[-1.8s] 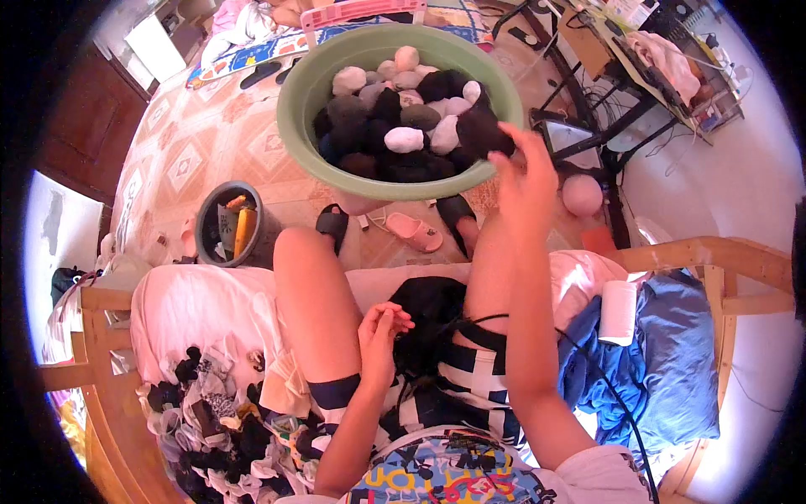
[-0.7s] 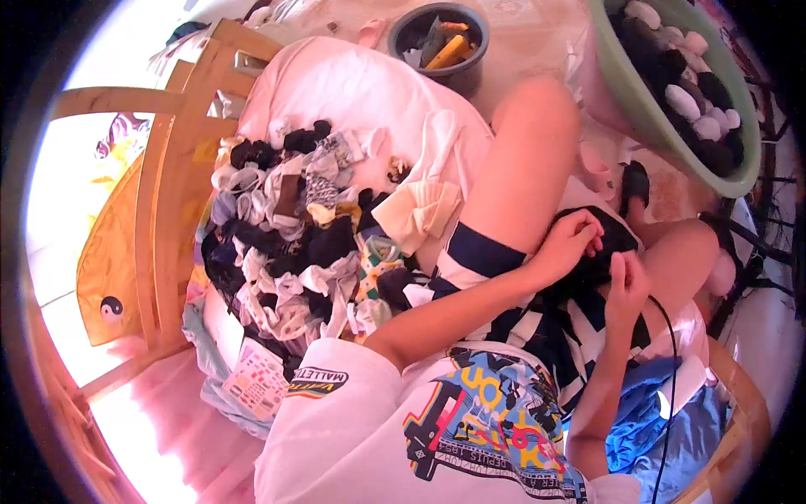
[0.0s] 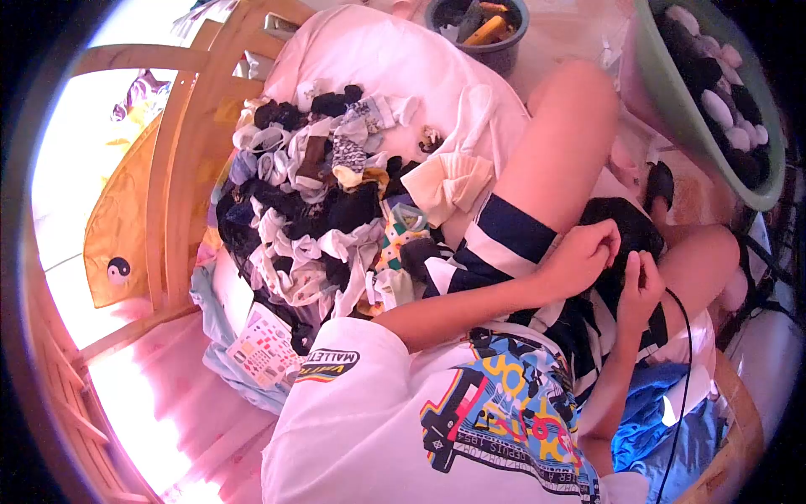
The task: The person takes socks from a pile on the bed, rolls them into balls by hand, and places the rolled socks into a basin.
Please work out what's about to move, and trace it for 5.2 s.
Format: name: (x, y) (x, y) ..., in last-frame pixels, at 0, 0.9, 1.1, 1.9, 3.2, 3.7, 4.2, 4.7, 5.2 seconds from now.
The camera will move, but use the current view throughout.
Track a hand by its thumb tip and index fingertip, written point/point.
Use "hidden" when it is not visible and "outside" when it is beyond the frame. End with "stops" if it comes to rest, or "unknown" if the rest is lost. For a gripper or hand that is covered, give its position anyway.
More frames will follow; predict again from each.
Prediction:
pair of blue socks: (244, 168) (244, 168) (244, 168) (244, 168) (251, 128) (524, 148) (650, 235) (628, 243) (612, 212)
brown sock with white cuff: (312, 156) (312, 156) (314, 151) (394, 157) (377, 145) stops
left hand: (606, 242)/(604, 255) (321, 167)/(303, 159) (318, 178)/(297, 163) (371, 166)/(371, 160) (246, 144)/(238, 131) (530, 164)/(522, 121) (627, 241)/(647, 198) (606, 200)/(621, 206) (597, 183)/(616, 183)
right hand: (633, 252)/(633, 270) (623, 241)/(618, 260) (622, 239)/(618, 260) (618, 231)/(612, 249) (611, 227)/(611, 248) (624, 242)/(623, 246) (657, 258)/(683, 234) (651, 262)/(666, 246) (650, 265)/(666, 244)

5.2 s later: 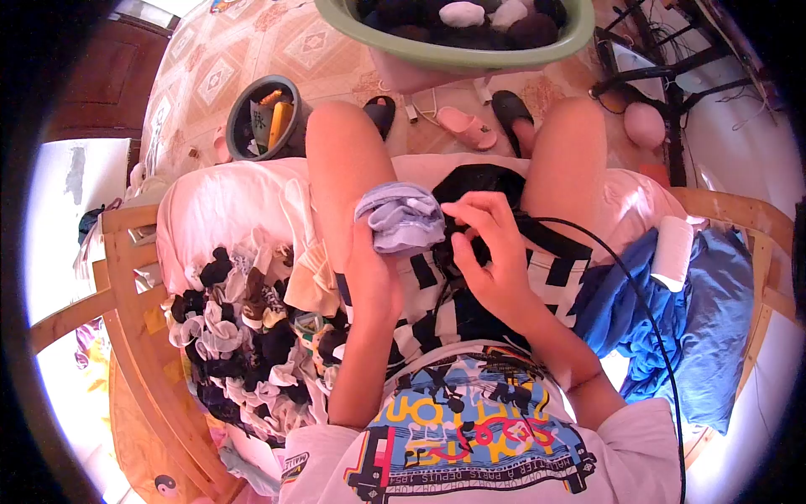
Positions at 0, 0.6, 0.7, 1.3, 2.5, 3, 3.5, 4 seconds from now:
pair of blue socks: (402, 218) (415, 216) (411, 218) (410, 226) (409, 194) (410, 205) (474, 212) (456, 235)
left hand: (361, 215)/(380, 196) (382, 236)/(384, 212) (370, 233)/(371, 211) (346, 211)/(368, 192) (363, 212)/(354, 168) (310, 209)/(309, 186) (280, 214)/(286, 200) (304, 220)/(297, 208)
right hand: (457, 235)/(449, 207) (435, 230)/(433, 235) (432, 234)/(431, 236) (470, 239)/(459, 234) (458, 217)/(450, 197) (489, 193)/(472, 164) (506, 189)/(487, 173) (472, 210)/(455, 200)

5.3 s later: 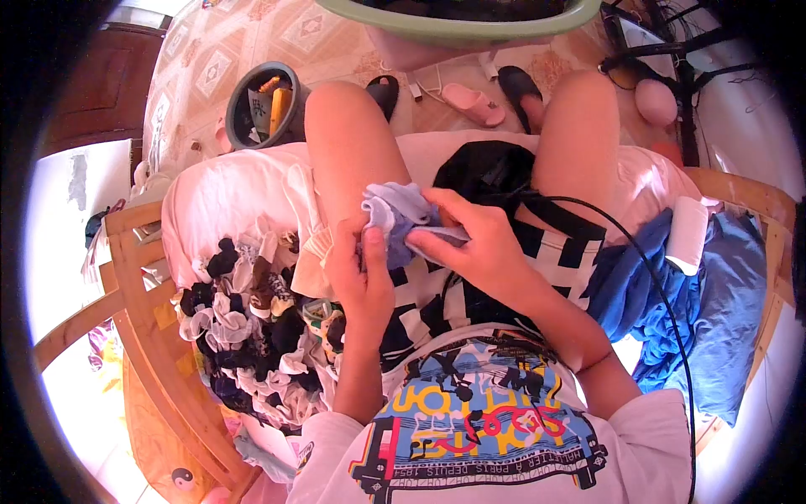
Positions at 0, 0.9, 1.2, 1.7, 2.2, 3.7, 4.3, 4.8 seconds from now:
pair of blue socks: (401, 219) (375, 214) (377, 212) (361, 197) (418, 203) (427, 195) (433, 178) (443, 194)
left hand: (367, 227)/(374, 221) (315, 234)/(313, 219) (266, 229)/(273, 217) (292, 216)/(295, 203) (395, 217)/(380, 206) (399, 200)/(388, 166) (426, 203)/(399, 169) (413, 192)/(411, 178)
right hand: (420, 235)/(426, 197) (424, 207)/(431, 193) (445, 183)/(442, 188) (495, 156)/(474, 133) (460, 197)/(448, 160) (457, 196)/(453, 174) (469, 194)/(464, 182) (487, 194)/(481, 177)

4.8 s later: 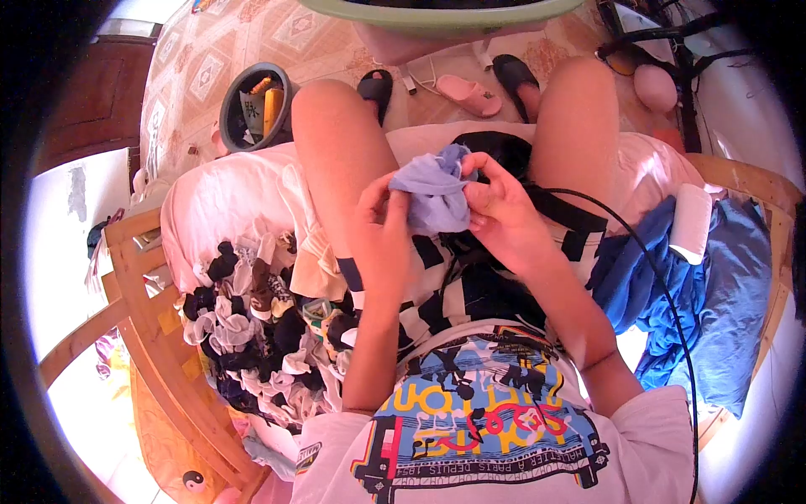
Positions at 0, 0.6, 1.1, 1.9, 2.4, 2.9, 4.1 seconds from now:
pair of blue socks: (433, 190) (426, 210) (411, 192) (430, 181) (443, 187) (442, 208) (462, 173)
left hand: (403, 189)/(400, 175) (382, 183)/(413, 175) (432, 208)/(401, 175) (423, 204)/(380, 170) (401, 180)/(411, 178) (406, 180)/(432, 169) (463, 216)/(435, 160)
right hand: (478, 189)/(471, 171) (470, 182)/(461, 169) (432, 222)/(440, 175) (469, 178)/(471, 162) (478, 170)/(464, 169) (484, 164)/(465, 171) (482, 200)/(479, 124)

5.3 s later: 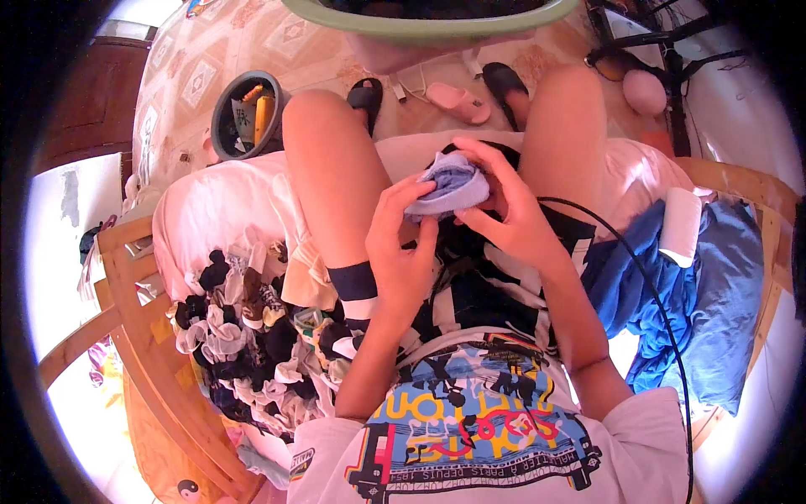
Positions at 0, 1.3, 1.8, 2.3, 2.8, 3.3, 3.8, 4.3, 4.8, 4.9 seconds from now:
pair of blue socks: (450, 186) (437, 195) (424, 195) (443, 188) (416, 132) outside outside stops
left hand: (431, 212)/(424, 185) (435, 222)/(442, 182) (429, 195)/(409, 167) (426, 189)/(417, 169) (357, 181)/(377, 159) (371, 181)/(372, 176) (385, 179)/(381, 176) (372, 192)/(375, 205) (369, 192)/(380, 198) (371, 190)/(382, 195)
right hand: (464, 207)/(462, 161) (461, 193)/(447, 167) (449, 195)/(441, 166) (462, 187)/(457, 162) (441, 124)/(442, 98) outside outside (300, 123)/(300, 105) (336, 81)/(356, 74) (346, 67)/(353, 69)

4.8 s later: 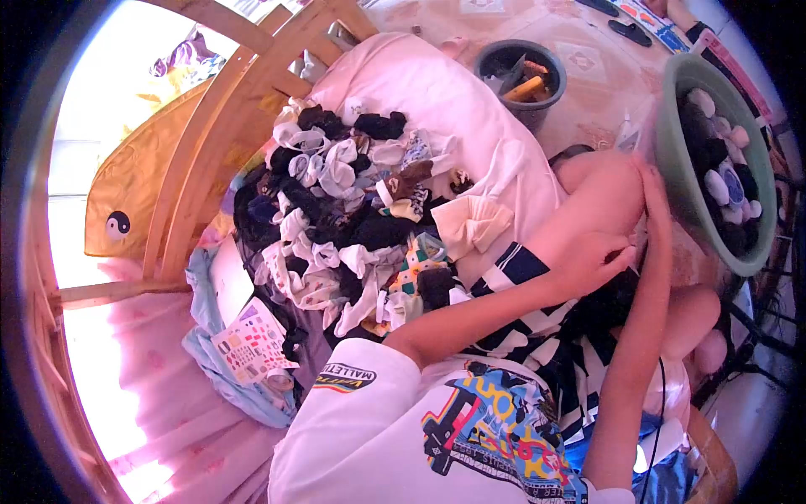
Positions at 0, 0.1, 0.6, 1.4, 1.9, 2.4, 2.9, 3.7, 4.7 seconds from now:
grey socks with black logo: (292, 135) (292, 135) (292, 135) (298, 141) (485, 82) (692, 245) (675, 243) (677, 254) (681, 240)
left hand: (631, 254)/(622, 260) (629, 253)/(621, 259) (410, 170)/(408, 175) (296, 138)/(297, 142) (442, 78)/(480, 58) (677, 255)/(688, 225) (663, 239)/(671, 230) (658, 201)/(665, 216) (655, 194)/(664, 197)
right hand: (633, 160)/(634, 165) (642, 160)/(634, 159) (639, 170)/(626, 166) (644, 179)/(633, 175) (661, 173)/(654, 176) (681, 259)/(698, 250) (671, 259)/(677, 249) (688, 259)/(685, 249) (702, 268)/(702, 258)

